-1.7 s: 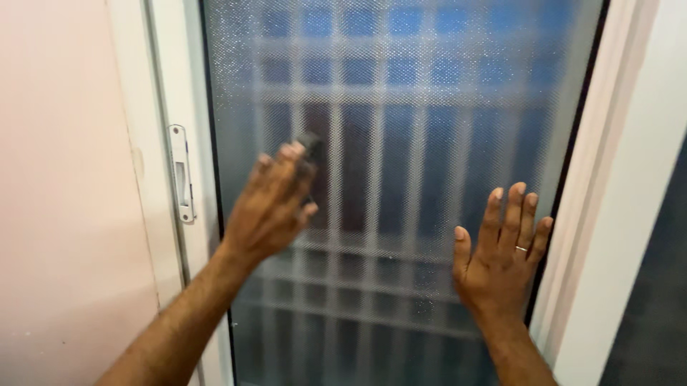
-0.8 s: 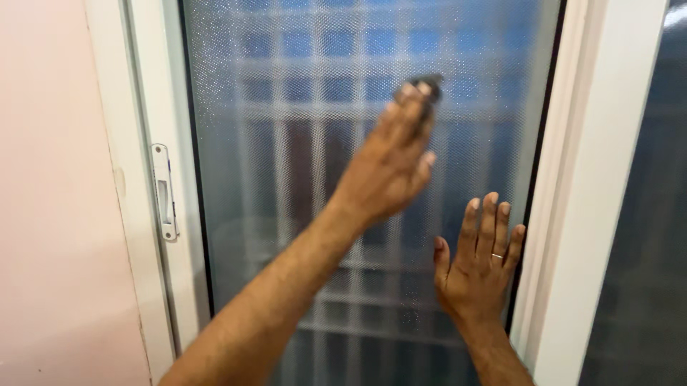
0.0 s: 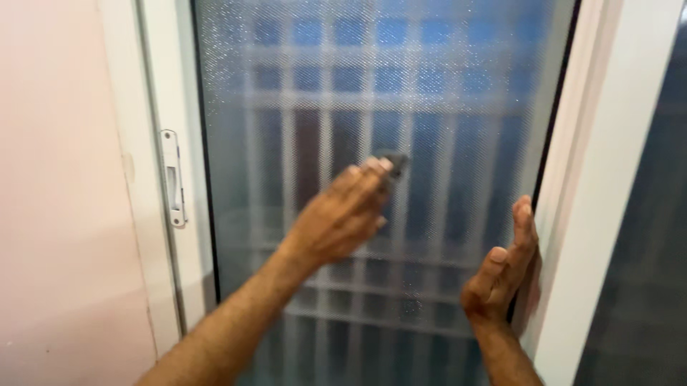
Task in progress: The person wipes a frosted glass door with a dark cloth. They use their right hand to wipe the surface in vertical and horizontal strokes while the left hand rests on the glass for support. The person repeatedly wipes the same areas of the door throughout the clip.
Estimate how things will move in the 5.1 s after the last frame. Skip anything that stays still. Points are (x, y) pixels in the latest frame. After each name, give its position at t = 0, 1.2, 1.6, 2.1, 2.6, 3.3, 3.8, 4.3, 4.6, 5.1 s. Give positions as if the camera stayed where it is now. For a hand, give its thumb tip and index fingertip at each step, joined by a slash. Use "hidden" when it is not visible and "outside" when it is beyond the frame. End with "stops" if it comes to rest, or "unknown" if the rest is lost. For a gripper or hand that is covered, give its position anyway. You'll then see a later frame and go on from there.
dark gray cloth: (392, 165) (316, 238) (424, 201) (449, 218) (451, 218) (457, 37) (376, 120) (430, 191) (430, 198) (522, 129)
left hand: (382, 218)/(382, 182) (342, 289)/(325, 247) (434, 263)/(427, 212) (365, 208)/(362, 158) (299, 163)/(280, 112) (308, 167)/(291, 116) (309, 167)/(290, 115) (306, 166)/(290, 115) (303, 166)/(287, 117) (297, 161)/(281, 111)
right hand: (502, 248)/(525, 205) (482, 237)/(502, 202) (464, 245)/(487, 207) (441, 246)/(443, 219) (440, 250)/(438, 222) (475, 83)/(446, 38) (413, 149)/(381, 128) (463, 223)/(422, 203) (465, 209)/(434, 196) (535, 148)/(523, 134)

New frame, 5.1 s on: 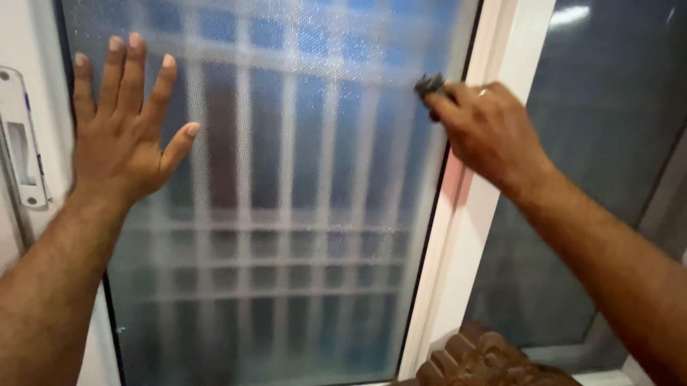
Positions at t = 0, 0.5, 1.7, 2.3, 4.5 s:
dark gray cloth: (432, 91) (423, 104) (411, 32) (358, 126) hidden
left hand: (197, 126)/(168, 62) (265, 135)/(239, 68) (352, 149)/(342, 88) stops
right hand: (444, 109)/(432, 97) (439, 123)/(420, 110) (437, 51)/(423, 33) (397, 146)/(370, 124) outside

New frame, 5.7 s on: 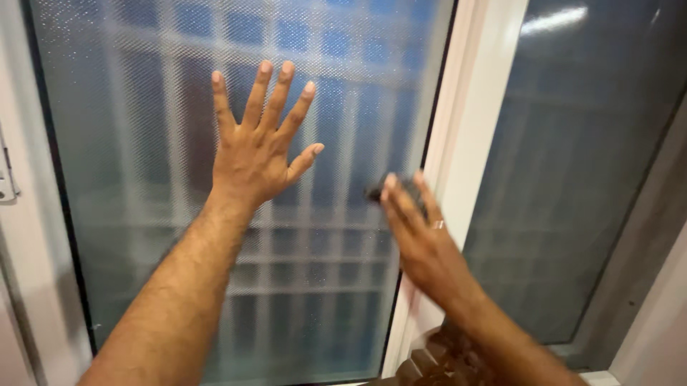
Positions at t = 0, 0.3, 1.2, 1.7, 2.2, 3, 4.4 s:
dark gray cloth: (384, 193) (397, 111) (396, 175) (372, 190) (353, 186) (385, 176) (354, 193)
left hand: (323, 145)/(311, 85) (322, 147)/(311, 85) (322, 141)/(308, 80) (319, 141)/(304, 80) (319, 141)/(304, 80) (317, 141)/(301, 81) (310, 143)/(293, 82)
right hand: (416, 228)/(390, 189) (388, 154)/(395, 113) (394, 223)/(382, 177) (367, 217)/(366, 187) (361, 224)/(347, 197) (378, 216)/(368, 184) (361, 218)/(353, 189)

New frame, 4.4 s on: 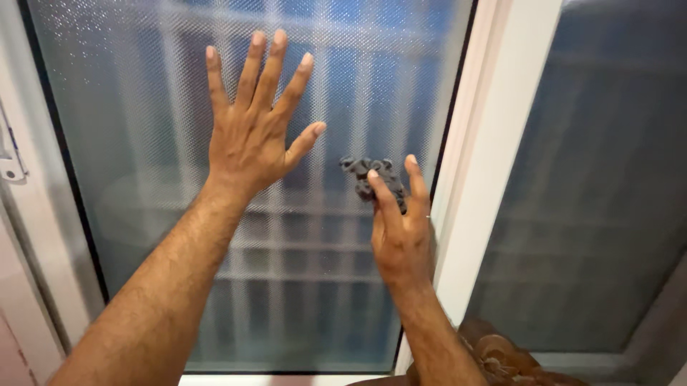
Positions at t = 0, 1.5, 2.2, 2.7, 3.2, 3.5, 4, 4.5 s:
dark gray cloth: (371, 179) (288, 131) (362, 169) (176, 129) (360, 163) (321, 160) (170, 134) (348, 149)
left hand: (325, 124)/(306, 58) (297, 148)/(294, 113) (346, 183)/(372, 159) (185, 141)/(173, 109) (354, 175)/(360, 142) (302, 167)/(317, 138) (178, 142)/(158, 107) (355, 165)/(355, 132)
right hand: (379, 206)/(369, 176) (392, 203)/(395, 155) (387, 199)/(396, 156) (391, 205)/(390, 156) (388, 202)/(387, 159) stops

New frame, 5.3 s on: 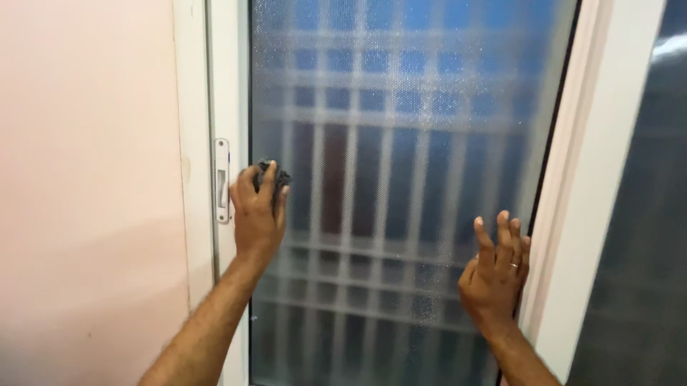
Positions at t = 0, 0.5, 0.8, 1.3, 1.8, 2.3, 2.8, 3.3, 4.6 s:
dark gray cloth: (273, 178) (412, 186) (342, 142) (350, 126) (325, 159) (289, 223) (283, 268) (299, 258) (414, 212)
left hand: (285, 188)/(277, 164) (400, 204)/(416, 197) (330, 157)/(343, 149) (355, 153)/(356, 132) (312, 183)/(326, 168) (273, 255)/(291, 230) (267, 285)/(269, 241) (271, 286)/(277, 242) (281, 307)/(292, 249)
right hand: (482, 256)/(481, 219) (493, 180)/(499, 135) (491, 181)/(501, 134) (494, 178)/(504, 133) (507, 176)/(516, 135) (501, 186)/(516, 151) (304, 301)/(293, 274) (313, 280)/(305, 268) (417, 232)/(405, 214)

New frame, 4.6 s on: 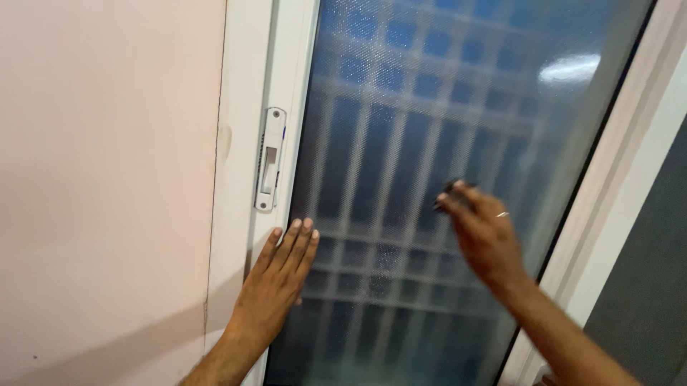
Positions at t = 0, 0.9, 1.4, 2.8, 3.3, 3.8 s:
dark gray cloth: (451, 195) (344, 285) (357, 277) (477, 231) (411, 324) (479, 255)
left hand: (298, 301)/(314, 236) (298, 306)/(313, 235) (298, 304)/(314, 236) (300, 300)/(312, 237) (405, 277)/(413, 236) (408, 275)/(416, 232)
right hand: (453, 216)/(442, 197) (359, 304)/(340, 286) (370, 297)/(351, 280) (481, 257)/(472, 234) (434, 350)/(415, 333) (501, 275)/(482, 262)

